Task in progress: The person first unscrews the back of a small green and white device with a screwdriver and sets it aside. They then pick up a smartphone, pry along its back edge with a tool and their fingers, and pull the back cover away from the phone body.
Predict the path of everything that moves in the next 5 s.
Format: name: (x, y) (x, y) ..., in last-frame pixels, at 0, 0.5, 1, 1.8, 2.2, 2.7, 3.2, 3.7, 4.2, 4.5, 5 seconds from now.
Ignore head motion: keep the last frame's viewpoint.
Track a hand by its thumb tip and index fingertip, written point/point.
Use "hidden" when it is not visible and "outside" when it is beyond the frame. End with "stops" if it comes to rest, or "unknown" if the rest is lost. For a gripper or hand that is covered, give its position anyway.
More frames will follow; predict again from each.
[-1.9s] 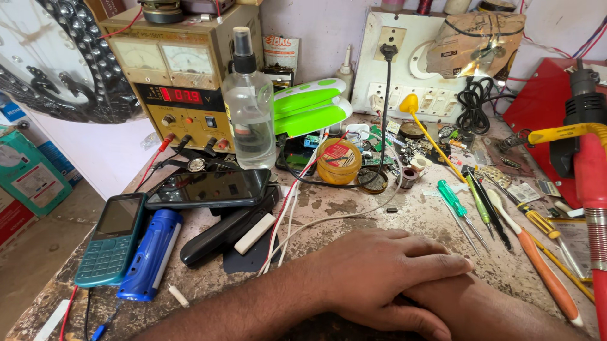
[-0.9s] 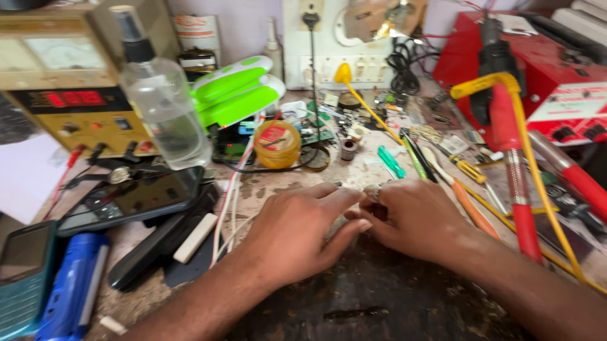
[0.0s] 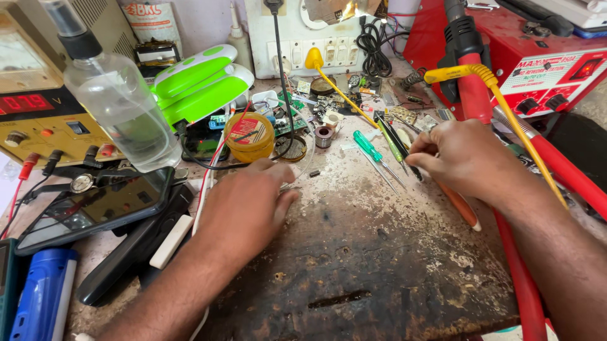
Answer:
teal keypad phone: (5, 284) (5, 284) (5, 284) (5, 284) (5, 284) (5, 284) (5, 284) (5, 284) (5, 284) (5, 284) outside
pair of green screwdrivers: (375, 156) (378, 164) (391, 177) (401, 174) stops
white charging cable: (289, 186) (260, 193) (172, 131) (178, 214) (226, 198) stops
long black handheld device: (131, 251) (131, 251) (131, 251) (131, 251) (131, 251) (131, 251) (131, 251) (131, 251) (138, 274) (140, 285) (133, 294)
left hand: (295, 197)/(288, 179) (243, 202)/(254, 187) (147, 151)/(154, 129) (159, 165)/(161, 156) outside outside outside outside outside outside outside
right hand: (408, 161)/(411, 154) (380, 186)/(390, 186) (375, 204)/(393, 196) (379, 191)/(385, 178) (252, 128)/(271, 121) (207, 220)/(235, 206) (274, 332)/(297, 300) outside/(339, 315) outside outside/(350, 338) outside/(373, 320)

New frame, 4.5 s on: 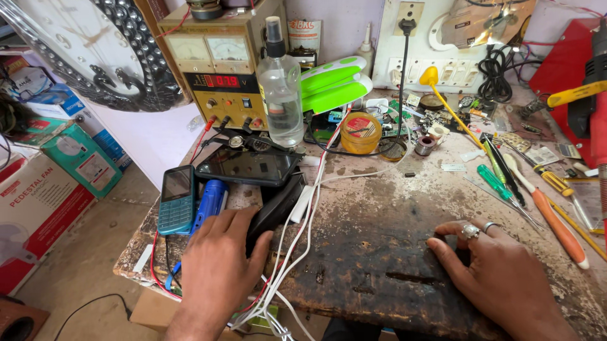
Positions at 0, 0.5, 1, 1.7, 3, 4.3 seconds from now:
blue smartphone: outside outside outside outside outside (429, 130)
teal keypad phone: (176, 200) (176, 194) (141, 180) (179, 199) hidden (269, 150)
long black handheld device: (275, 207) (257, 213) stops
left hand: (268, 232)/(250, 206) (225, 201)/(199, 180) (170, 189)/(150, 172) (224, 216)/(193, 186) (512, 239)/(504, 200) (433, 130)/(409, 108)
right hand: (430, 241)/(442, 233) (449, 238)/(460, 231) (446, 248)/(457, 240) (479, 250)/(484, 241) outside (444, 178)/(441, 125)

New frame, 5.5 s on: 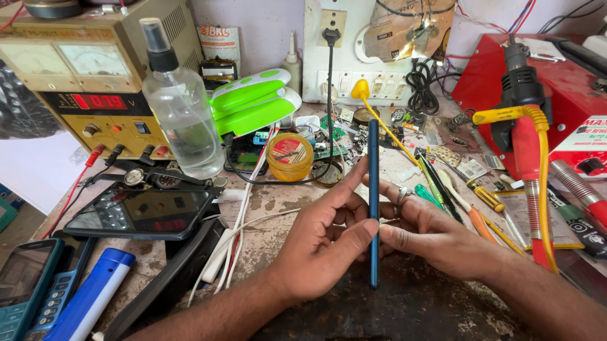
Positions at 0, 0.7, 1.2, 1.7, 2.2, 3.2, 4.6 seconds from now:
blue smartphone: (374, 203) (367, 181) (354, 171) (328, 149) (331, 182) (338, 224) (325, 210)
thin metal ejector pin: hidden hidden hidden hidden hidden (409, 139) (376, 164)
left hand: (372, 229)/(366, 162) (364, 239)/(367, 165) (349, 223)/(353, 158) (323, 206)/(326, 139) (316, 235)/(337, 170) (303, 272)/(349, 212) (302, 241)/(332, 215)
right hand: (385, 229)/(365, 186) (415, 181)/(410, 174) (430, 203)/(428, 187) (421, 161)/(416, 152) (446, 159)/(438, 150) (414, 143)/(410, 135) (392, 165)/(385, 164)

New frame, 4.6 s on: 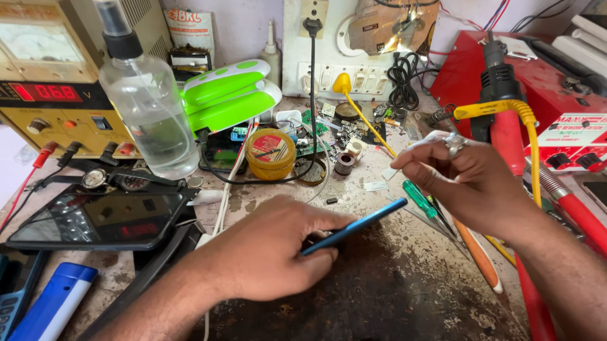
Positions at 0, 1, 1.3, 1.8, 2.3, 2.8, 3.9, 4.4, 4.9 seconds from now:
blue smartphone: (353, 227) (356, 216) (357, 215) (357, 213) (361, 218) (362, 221) (366, 227) (363, 232) (369, 231)
thin metal ejector pin: (391, 169) (387, 188) (386, 188) (385, 188) (389, 193) (391, 196) (396, 198) (391, 206) (413, 196)
left hand: (322, 261)/(351, 228) (334, 231)/(348, 206) (335, 232)/(349, 205) (336, 230)/(349, 204) (338, 236)/(350, 207) (339, 239)/(349, 210) (343, 243)/(352, 214) (345, 247)/(355, 217) (347, 247)/(357, 217)
right hand: (411, 171)/(400, 169) (397, 188)/(392, 179) (395, 189)/(391, 180) (397, 189)/(391, 179) (406, 190)/(395, 189) (407, 192)/(398, 191) (416, 202)/(403, 199) (420, 209)/(405, 204) (429, 194)/(425, 188)

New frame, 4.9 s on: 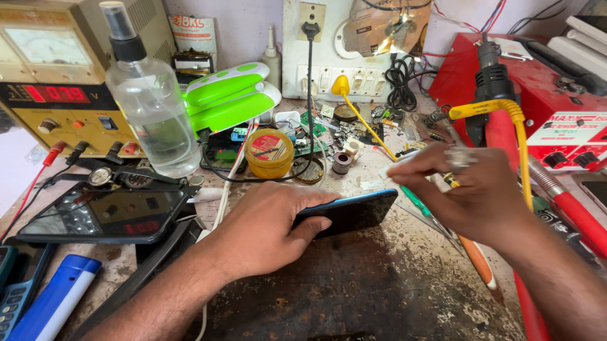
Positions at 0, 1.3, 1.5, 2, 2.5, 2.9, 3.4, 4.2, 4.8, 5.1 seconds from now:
thin metal ejector pin: (386, 178) (365, 190) (363, 190) (376, 180) (376, 186) (376, 187) (375, 192) (377, 193) (386, 185) (398, 165)
right hand: (400, 176)/(397, 170) (384, 195)/(368, 184) (381, 194)/(366, 184) (385, 186)/(382, 178) (387, 188)/(385, 178) (387, 187)/(386, 179) (389, 197)/(385, 192) (395, 192)/(387, 192) (401, 183)/(393, 180) (408, 169)/(405, 165)

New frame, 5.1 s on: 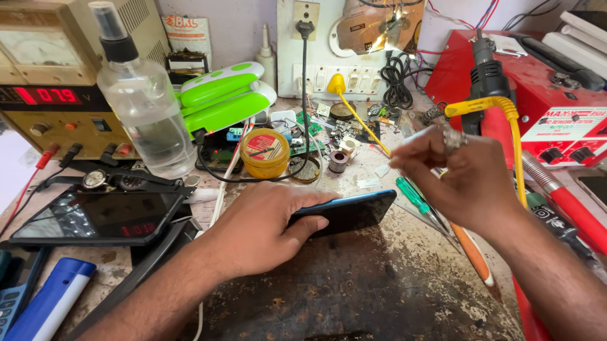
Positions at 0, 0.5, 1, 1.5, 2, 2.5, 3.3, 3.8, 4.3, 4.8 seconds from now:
blue smartphone: (344, 211) (338, 216) (335, 217) (314, 228) (303, 241) (291, 239) (308, 234) (316, 240) (330, 243) (326, 252)
small SIM tray: hidden hidden hidden hidden hidden (343, 208) (359, 199) (373, 190) (385, 178) (369, 190)
left hand: (322, 226)/(334, 199) (313, 234)/(325, 205) (310, 234)/(320, 206) (293, 241)/(306, 211) (263, 262)/(283, 232) (264, 252)/(283, 220) (286, 249)/(300, 219) (290, 256)/(306, 223) (300, 264)/(304, 238) (277, 268)/(298, 244)
right hand: (400, 165)/(398, 161) (406, 161)/(403, 150) (389, 193)/(377, 164) (390, 218)/(336, 190) (360, 235)/(344, 206) (345, 208)/(350, 206) (363, 211)/(355, 195) (380, 198)/(376, 202) (385, 190)/(385, 177) (374, 199)/(370, 185)

